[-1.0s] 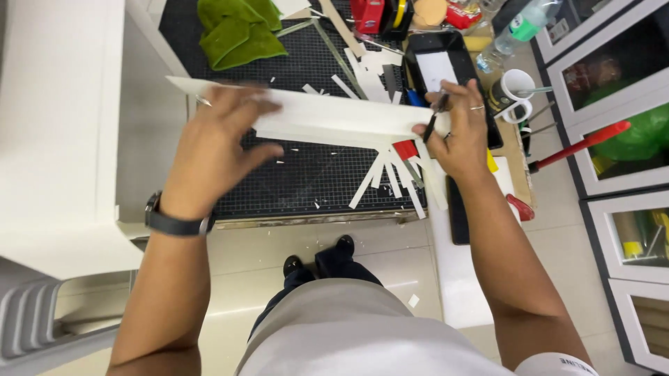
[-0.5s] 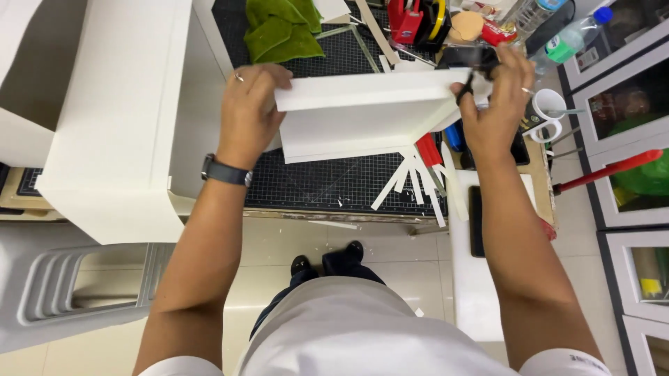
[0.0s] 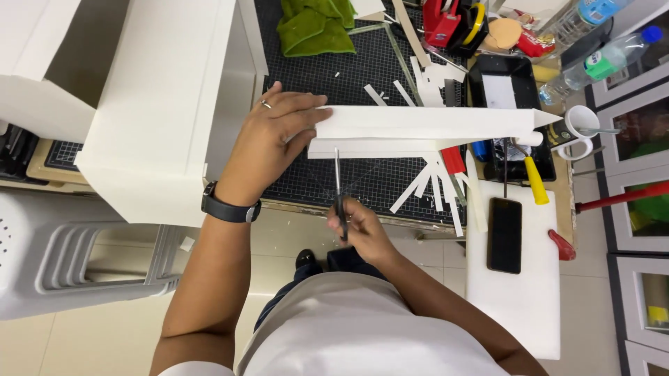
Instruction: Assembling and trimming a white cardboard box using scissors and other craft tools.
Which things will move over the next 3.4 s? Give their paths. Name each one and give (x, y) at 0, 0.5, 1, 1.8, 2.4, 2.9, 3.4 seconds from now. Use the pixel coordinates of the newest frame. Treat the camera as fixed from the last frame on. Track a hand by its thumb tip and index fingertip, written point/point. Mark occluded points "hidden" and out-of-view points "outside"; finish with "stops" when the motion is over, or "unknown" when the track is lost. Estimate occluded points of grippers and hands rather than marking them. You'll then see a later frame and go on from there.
white cardboard box piece: (408, 129) (396, 128) (394, 128) (394, 130) (384, 128) (407, 124) (438, 65)
black-handled scissors: (340, 196) (324, 180) (325, 180) (375, 177) (424, 98) (502, 94) (552, 174)
left hand: (317, 132)/(330, 116) (318, 135)/(328, 111) (318, 135)/(329, 113) (317, 147)/(327, 113) (345, 121)/(342, 93) (381, 110)/(405, 88) (442, 16)/(430, 18)
right hand: (330, 220)/(330, 220) (314, 202)/(313, 214) (316, 200)/(315, 213) (356, 193)/(368, 193) (398, 122)/(397, 104) (452, 112)/(453, 96) (524, 182)/(520, 200)

